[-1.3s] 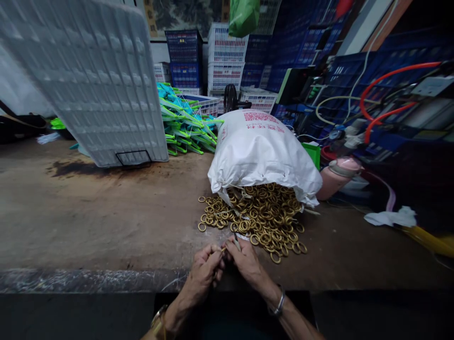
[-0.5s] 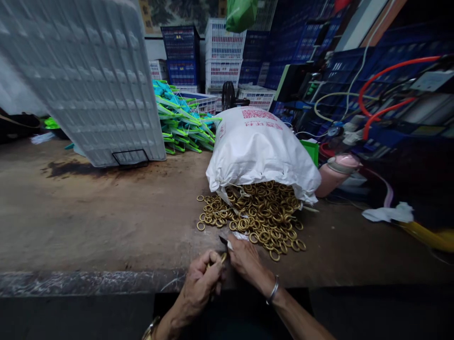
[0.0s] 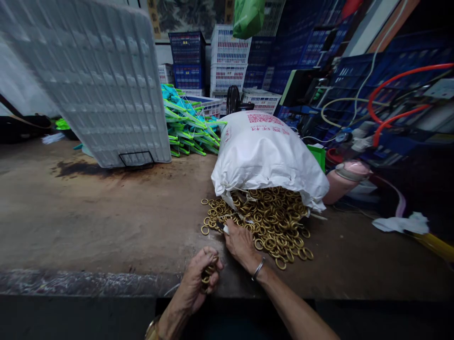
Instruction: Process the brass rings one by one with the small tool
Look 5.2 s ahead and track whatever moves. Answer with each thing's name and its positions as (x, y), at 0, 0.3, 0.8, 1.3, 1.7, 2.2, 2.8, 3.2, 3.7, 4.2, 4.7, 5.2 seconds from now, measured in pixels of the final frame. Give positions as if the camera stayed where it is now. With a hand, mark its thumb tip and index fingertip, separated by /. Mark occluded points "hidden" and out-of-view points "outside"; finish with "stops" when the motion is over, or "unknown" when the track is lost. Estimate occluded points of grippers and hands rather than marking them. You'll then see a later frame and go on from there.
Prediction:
small knife with white-wrapped handle: (224, 228) (231, 231) (243, 244) (240, 246) (238, 249) (231, 254) (230, 243) (222, 233) (229, 236) (233, 250) (238, 253) (246, 249)
brass ring: hidden hidden (224, 245) (225, 249) (225, 255) (222, 252) (226, 258) (212, 258) (210, 257) hidden hidden hidden
brass ring: hidden hidden hidden hidden hidden hidden hidden hidden (222, 238) (224, 251) (229, 254) (236, 256)
handful of brass rings: (207, 274) (205, 270) (210, 265) (214, 261) (218, 276) (215, 273) (215, 287) (206, 271) (201, 270) (205, 272) (214, 266) (223, 260)
left hand: (213, 253)/(216, 255) (214, 250)/(213, 256) (222, 244)/(223, 255) (227, 253)/(228, 259) (227, 252)/(225, 260) (222, 248)/(221, 257) (223, 257)/(222, 267) (211, 249)/(213, 259) (210, 251)/(209, 252) (216, 248)/(217, 257) (230, 249)/(226, 259) (238, 256)/(235, 262)
right hand: (229, 231)/(227, 229) (230, 232)/(227, 234) (228, 243)/(228, 247) (229, 243)/(231, 253) (229, 246)/(229, 255) (233, 256)/(227, 257) (236, 250)/(229, 246) (226, 236)/(223, 233) (230, 239)/(226, 237) (232, 252)/(227, 248) (235, 256)/(232, 253) (236, 247)/(239, 258)

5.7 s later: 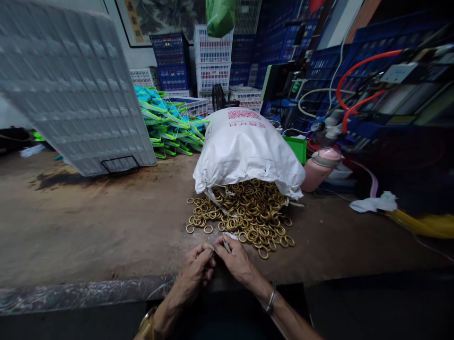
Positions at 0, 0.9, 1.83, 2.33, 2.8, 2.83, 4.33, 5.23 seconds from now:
small knife with white-wrapped handle: (226, 245) (217, 253) (242, 252) (260, 252) (242, 254) (239, 254) (240, 247) (228, 258)
brass ring: hidden hidden hidden hidden (244, 246) (244, 246) (227, 254) (221, 252)
right hand: (216, 245)/(216, 251) (223, 260)/(216, 256) (241, 252)/(236, 249) (265, 258)/(260, 251) (254, 261)/(244, 252) (251, 261)/(241, 250) (230, 245)/(234, 254) (233, 265)/(224, 259)

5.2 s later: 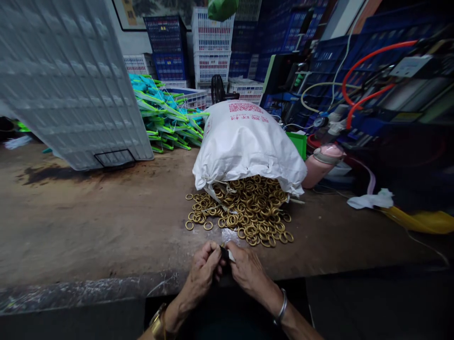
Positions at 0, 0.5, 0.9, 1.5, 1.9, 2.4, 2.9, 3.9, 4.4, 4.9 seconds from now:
small knife with white-wrapped handle: (228, 254) (231, 227) (229, 222) (226, 232) (224, 235) (220, 243) (212, 243) (214, 229) (217, 235) (220, 234)
brass ring: (222, 249) (215, 256) (207, 262) hidden hidden hidden hidden hidden hidden hidden
brass ring: hidden hidden (222, 223) (215, 237) (212, 239) (213, 240) (205, 247) hidden hidden hidden
brass ring: (208, 225) (208, 225) (208, 225) (208, 225) (208, 225) (208, 225) (208, 225) (205, 236) (204, 242) (206, 245)
left hand: (222, 248)/(220, 257) (213, 250)/(217, 259) (210, 247)/(211, 255) (213, 238)/(213, 238) (215, 242)/(215, 248) (210, 238)/(210, 247) (206, 248)/(206, 258) (198, 243)/(196, 244) (204, 244)/(204, 249) (204, 245)/(205, 254)
right hand: (233, 261)/(224, 255) (236, 232)/(233, 222) (236, 226)/(232, 220) (218, 233)/(216, 234) (214, 234)/(218, 242) (222, 244)/(216, 246) (223, 249)/(215, 241) (212, 234)/(207, 234) (206, 237)/(208, 245) (212, 236)/(210, 246)

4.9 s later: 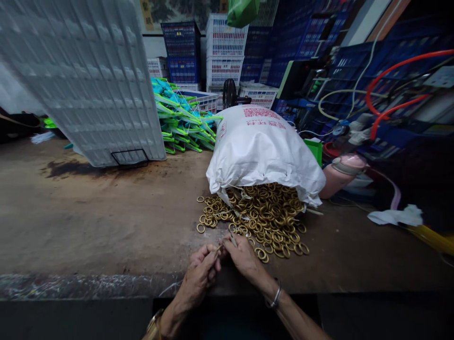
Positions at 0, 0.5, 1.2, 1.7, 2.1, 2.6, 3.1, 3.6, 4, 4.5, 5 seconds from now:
small knife with white-wrapped handle: (233, 240) (222, 254) (228, 226) (232, 226) (237, 232) (238, 237) (234, 239) (233, 237) (235, 238) (227, 247) (234, 236)
brass ring: hidden hidden hidden hidden (229, 235) (223, 240) (220, 241) (221, 243) (222, 245) (219, 245) (220, 253)
left hand: (219, 249)/(218, 259) (217, 249)/(215, 261) (213, 249)/(217, 253) (215, 246)/(214, 254) (217, 238)/(216, 236) (220, 237)/(219, 238) (222, 240)/(220, 247) (223, 243)/(221, 254) (221, 245)/(220, 251) (218, 241)/(217, 251) (218, 248)/(217, 258)
right hand: (225, 241)/(223, 251) (232, 261)/(220, 255) (233, 231)/(230, 224) (236, 229)/(233, 228) (233, 232)/(233, 237) (228, 237)/(228, 243) (225, 238)/(227, 246) (223, 237)/(225, 244) (225, 236)/(225, 244) (231, 252)/(222, 251) (239, 242)/(231, 241)

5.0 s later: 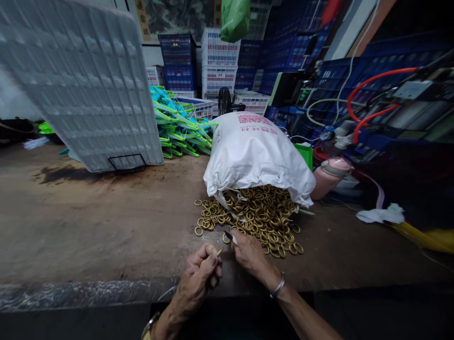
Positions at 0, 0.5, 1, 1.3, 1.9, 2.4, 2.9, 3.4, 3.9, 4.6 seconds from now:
small knife with white-wrapped handle: (231, 237) (226, 234) (232, 235) (231, 241) (229, 244) (222, 251) (220, 251) (201, 233) (198, 235) (219, 236)
brass ring: (219, 253) (200, 260) hidden hidden hidden hidden hidden hidden hidden hidden
brass ring: (226, 238) (224, 239) (221, 240) (216, 243) (217, 249) (215, 248) (211, 249) (194, 262) hidden hidden
brass ring: (199, 230) (199, 230) (199, 230) (199, 230) (199, 230) (199, 230) (199, 230) hidden hidden (207, 245)
handful of brass rings: hidden (199, 265) (202, 266) (202, 257) hidden hidden hidden (188, 277) (182, 268) (192, 251)
left hand: (216, 248)/(215, 258) (205, 244)/(207, 245) (209, 245)/(208, 250) (215, 246)/(216, 249) (217, 248)/(217, 258) (216, 244)/(214, 253) (215, 247)/(212, 260) (193, 251)/(197, 260) (186, 249)/(188, 254) (207, 242)/(206, 247)
right hand: (237, 243)/(229, 242) (228, 238)/(227, 235) (225, 237)/(225, 239) (219, 241)/(223, 244) (219, 242)/(222, 250) (229, 257)/(221, 257) (228, 259)/(219, 254) (204, 238)/(203, 232) (207, 240)/(201, 235) (208, 243)/(212, 248)

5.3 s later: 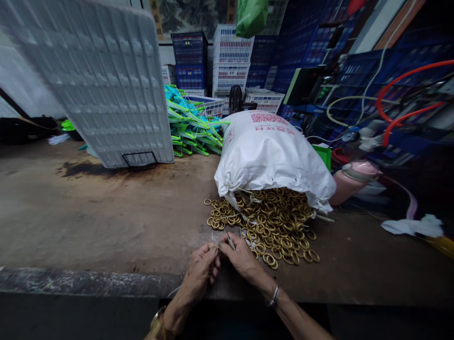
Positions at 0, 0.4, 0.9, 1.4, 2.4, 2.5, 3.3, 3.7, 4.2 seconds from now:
small knife with white-wrapped handle: (231, 242) (232, 242) (224, 253) (222, 233) (240, 235) (242, 237) (240, 242) (239, 245) (233, 252)
brass ring: hidden hidden hidden hidden (226, 240) (226, 242) (225, 244) (226, 247) (225, 251)
handful of brass rings: (207, 265) (210, 273) (205, 257) (207, 280) (211, 266) (211, 265) (211, 254) hidden hidden
left hand: (218, 247)/(219, 258) (218, 249)/(220, 256) (218, 247)/(216, 258) (212, 254)/(215, 266) (217, 243)/(216, 244) (220, 242)/(219, 242) (227, 248)/(226, 254) (227, 248)/(225, 258) (225, 247)/(223, 258)
right hand: (221, 242)/(222, 249) (222, 243)/(222, 250) (231, 262)/(221, 257) (229, 237)/(223, 234) (229, 232)/(228, 239) (231, 235)/(230, 242) (229, 240)/(229, 247) (229, 243)/(230, 251) (233, 253)/(228, 257)

